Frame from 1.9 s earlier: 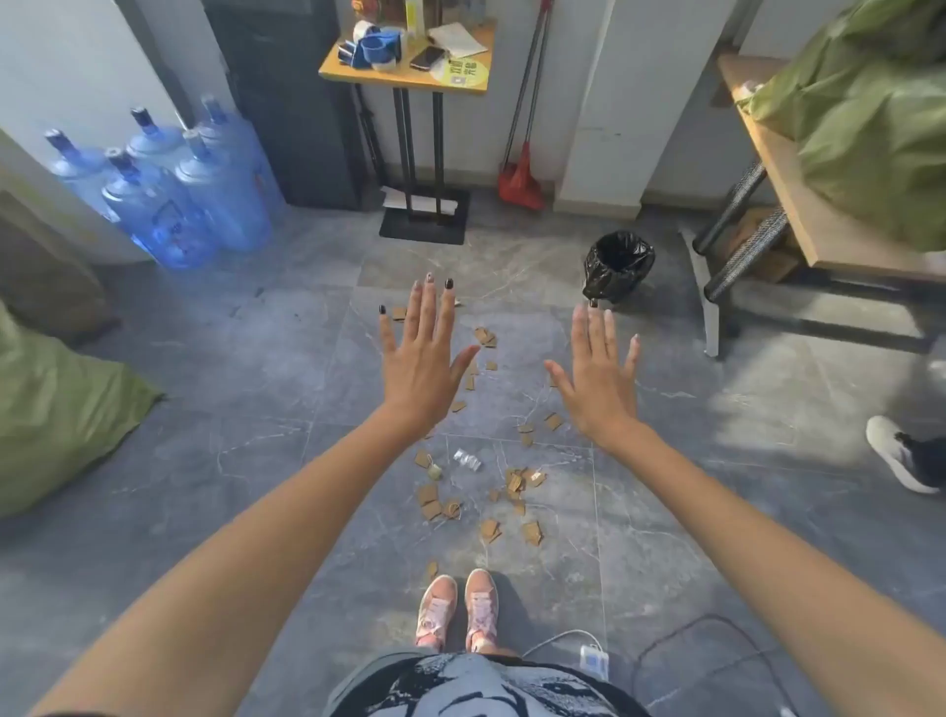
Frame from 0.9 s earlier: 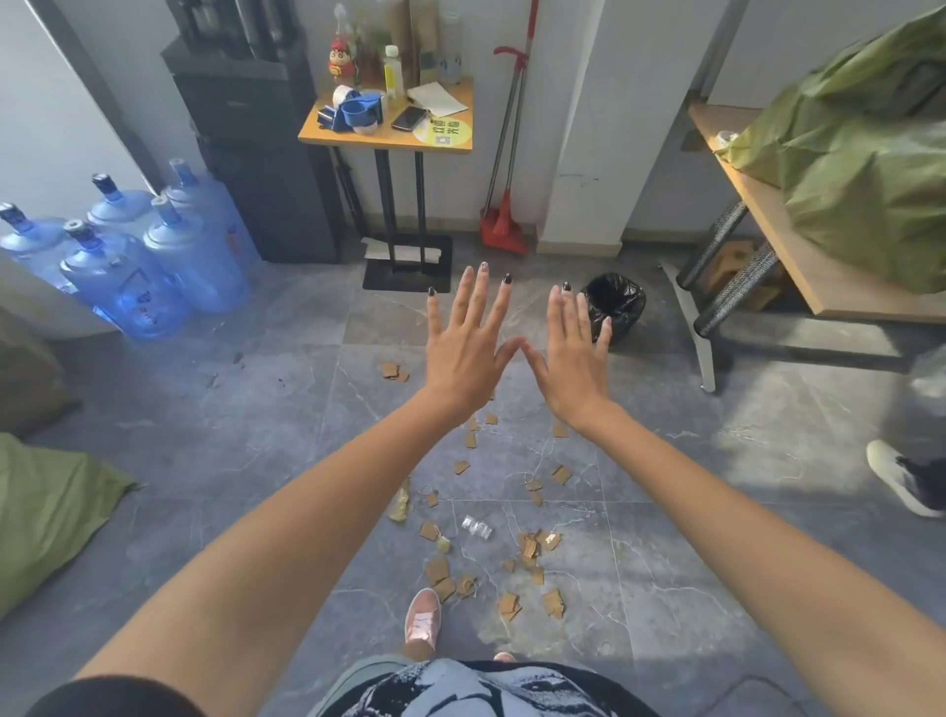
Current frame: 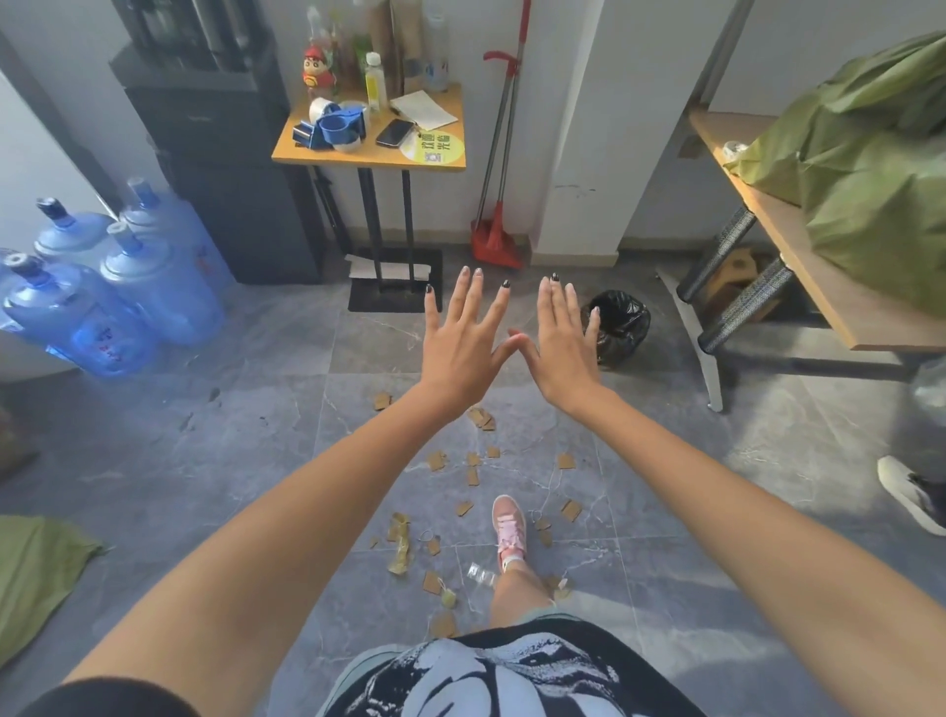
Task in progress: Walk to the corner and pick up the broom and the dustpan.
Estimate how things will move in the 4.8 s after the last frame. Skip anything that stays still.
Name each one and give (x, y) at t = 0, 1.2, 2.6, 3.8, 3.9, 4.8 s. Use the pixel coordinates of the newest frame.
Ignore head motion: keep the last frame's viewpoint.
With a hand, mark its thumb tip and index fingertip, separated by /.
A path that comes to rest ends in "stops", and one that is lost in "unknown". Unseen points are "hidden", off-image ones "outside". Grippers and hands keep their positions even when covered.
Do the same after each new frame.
red long-handled dustpan: (489, 241) (489, 241) (489, 241) (489, 241) (489, 241) (509, 87)
left hand: (523, 333)/(502, 283) (546, 148)/(520, 111) (560, 46)/(550, 20) outside outside (504, 55)/(503, 57)
right hand: (513, 329)/(549, 282) (581, 163)/(606, 128) (580, 58)/(596, 29) outside outside (518, 27)/(521, 35)

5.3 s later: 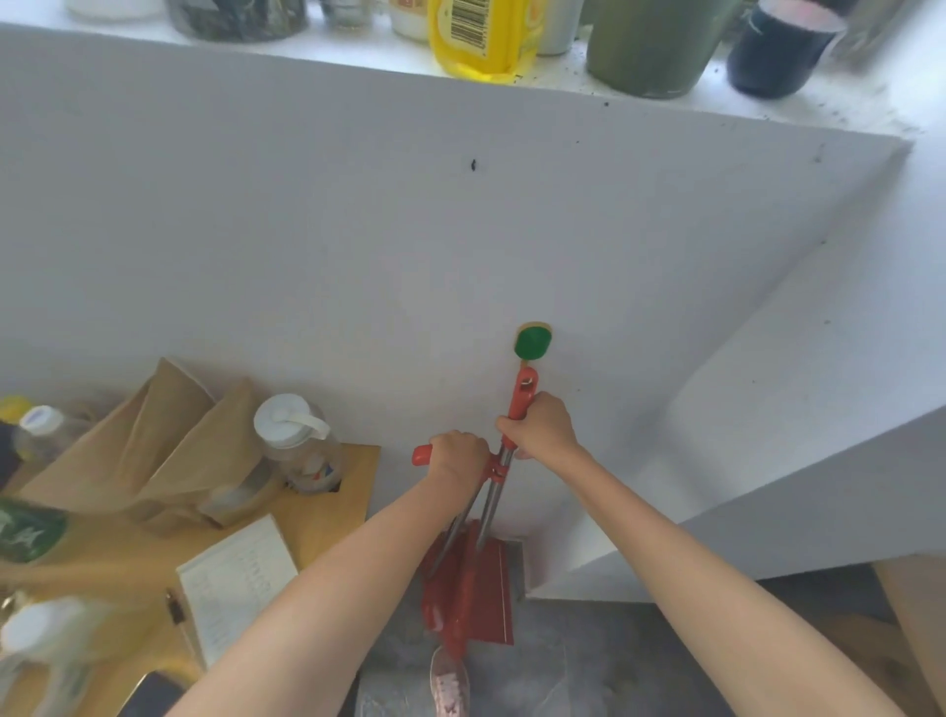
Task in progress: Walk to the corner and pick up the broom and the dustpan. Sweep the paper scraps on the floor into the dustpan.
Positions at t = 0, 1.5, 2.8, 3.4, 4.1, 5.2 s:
red broom with metal handle: (489, 506) outside outside outside outside outside
red long-handled dustpan: (461, 577) outside outside outside outside hidden
left hand: (461, 459)/(467, 445) outside outside outside outside unknown
right hand: (496, 427)/(507, 434) outside outside outside outside unknown

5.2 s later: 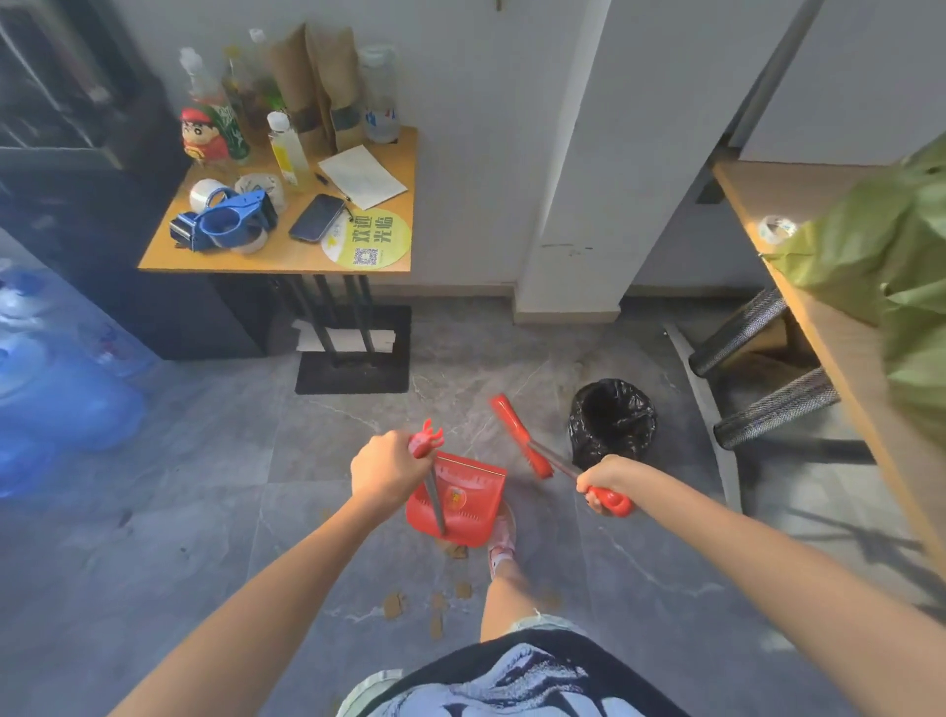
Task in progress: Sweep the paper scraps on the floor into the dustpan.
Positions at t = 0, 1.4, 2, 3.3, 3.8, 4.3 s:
red broom with metal handle: (553, 457) outside outside outside outside outside
red long-handled dustpan: (454, 497) (426, 709) outside outside outside outside
left hand: (432, 449)/(411, 467) outside outside outside outside outside
right hand: (589, 498)/(590, 495) outside outside outside outside outside

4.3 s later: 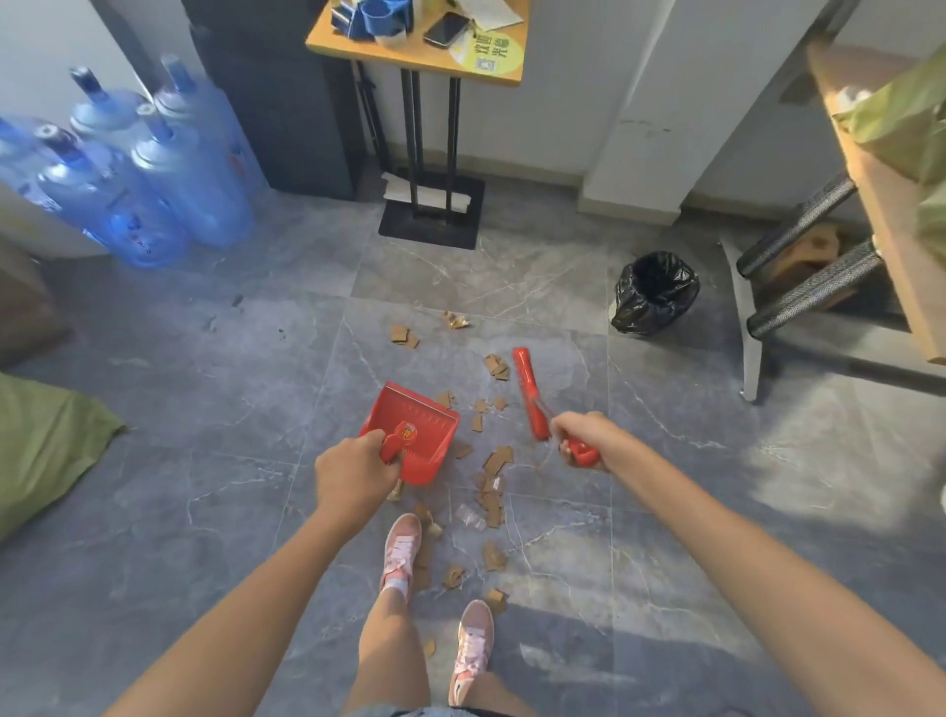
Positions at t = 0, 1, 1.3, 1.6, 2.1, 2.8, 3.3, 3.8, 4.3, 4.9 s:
red broom with metal handle: (544, 414) (448, 314) (474, 362) (495, 432) (506, 480) (399, 299) (416, 332) (469, 447) (512, 572) (436, 528)
red long-handled dustpan: (408, 435) (368, 311) (362, 329) (362, 371) (362, 419) (327, 327) (330, 324) (333, 422) (340, 532) (288, 571)
pile of brown paper scraps: (476, 480) (476, 480) (476, 480) (457, 473) (458, 498) (413, 409) (413, 409) (435, 485) (465, 560) (436, 572)
left hand: (399, 453)/(376, 469) (366, 331)/(350, 344) (357, 350)/(339, 361) (355, 392)/(333, 406) (353, 426)/(330, 445) (325, 354)/(307, 362) (317, 360)/(293, 368) (329, 463)/(304, 475) (316, 567)/(290, 589) (259, 610)/(230, 646)
right hand: (563, 442)/(556, 437) (465, 361)/(469, 360) (510, 425)/(505, 418) (537, 505)/(532, 496) (552, 556)/(545, 552) (409, 347)/(415, 347) (460, 375)/(458, 370) (518, 509)/(517, 507) (571, 659)/(565, 652) (483, 598)/(483, 587)

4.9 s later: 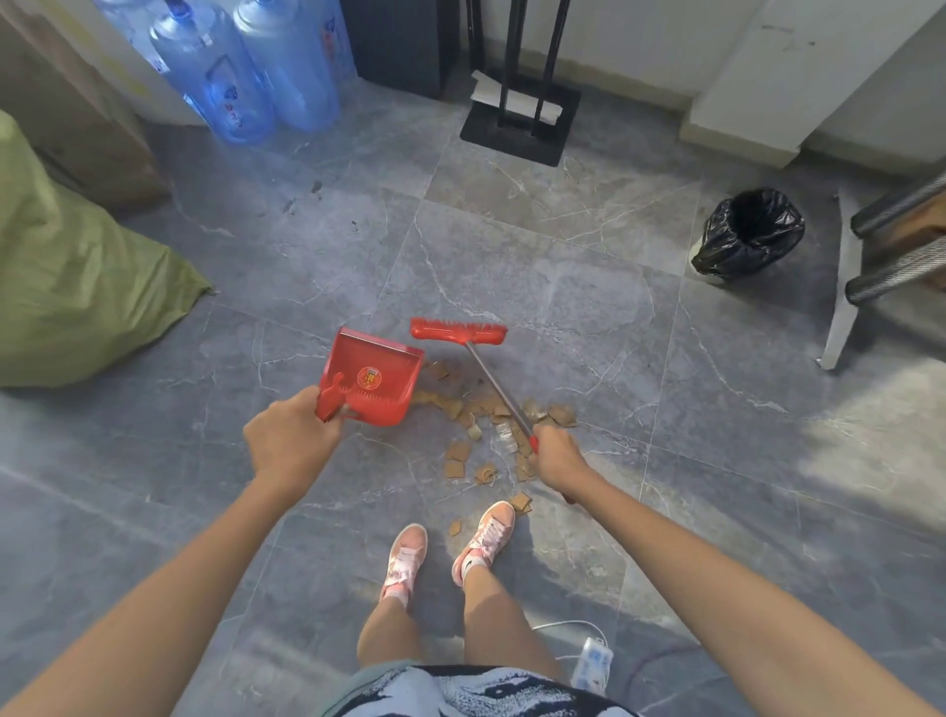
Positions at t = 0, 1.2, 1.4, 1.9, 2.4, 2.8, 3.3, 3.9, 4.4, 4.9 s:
red broom with metal handle: (498, 387) (520, 494) (565, 473) (611, 486) (575, 538) (592, 579) (505, 627) (536, 617) (572, 549) (582, 488)
red long-handled dustpan: (370, 378) (313, 436) (333, 438) (397, 448) (411, 472) (366, 488) (307, 508) (358, 531) (380, 525) (393, 461)
pile of brown paper scraps: (492, 426) (483, 459) (503, 458) (503, 458) (515, 493) (484, 524) (461, 536) (502, 525) (532, 503) (544, 448)
left hand: (343, 404)/(317, 425) (292, 461)/(263, 475) (307, 467)/(278, 479) (365, 468)/(341, 480) (387, 492)/(362, 500) (328, 506)/(303, 519) (280, 530)/(253, 542) (335, 552)/(306, 569) (346, 538)/(323, 553) (365, 474)/(342, 480)
right hand: (534, 455)/(534, 448) (580, 599)/(567, 581) (628, 578)/(618, 562) (623, 541)/(629, 545) (587, 614)/(583, 616) (621, 656)/(618, 660) outside/(569, 706) (596, 656)/(590, 657) (641, 588)/(635, 587) (652, 537)/(642, 540)

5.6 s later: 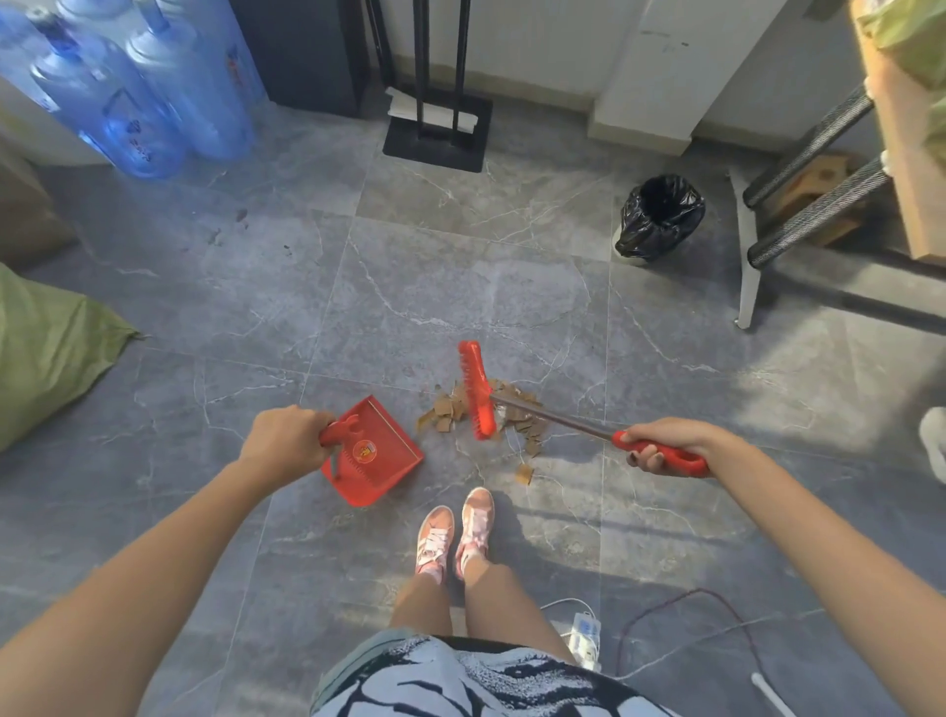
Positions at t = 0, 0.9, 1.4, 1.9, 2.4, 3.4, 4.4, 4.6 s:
red broom with metal handle: (547, 415) (548, 372) (472, 392) (423, 411) (503, 389) (520, 409) (677, 456) (680, 459)
red long-handled dustpan: (365, 451) (421, 382) (408, 377) (401, 382) (395, 394) (377, 432) (510, 466) (508, 466)
pile of brown paper scraps: (495, 411) (506, 368) (474, 373) (464, 381) (442, 397) (398, 430) (530, 473) (524, 473)
left hand: (340, 437)/(320, 437) (397, 391)/(383, 384) (386, 411)/(375, 405) (374, 414)/(360, 409) (344, 415)/(321, 409) (298, 468)/(266, 476) (445, 483)/(424, 477) (459, 464)/(440, 456)
right hand: (623, 444)/(623, 445) (569, 413)/(571, 418) (476, 444)/(480, 447) (446, 474)/(437, 478) (559, 439)/(545, 439) (608, 438)/(588, 434) (743, 521)/(726, 505) (718, 510)/(714, 513)

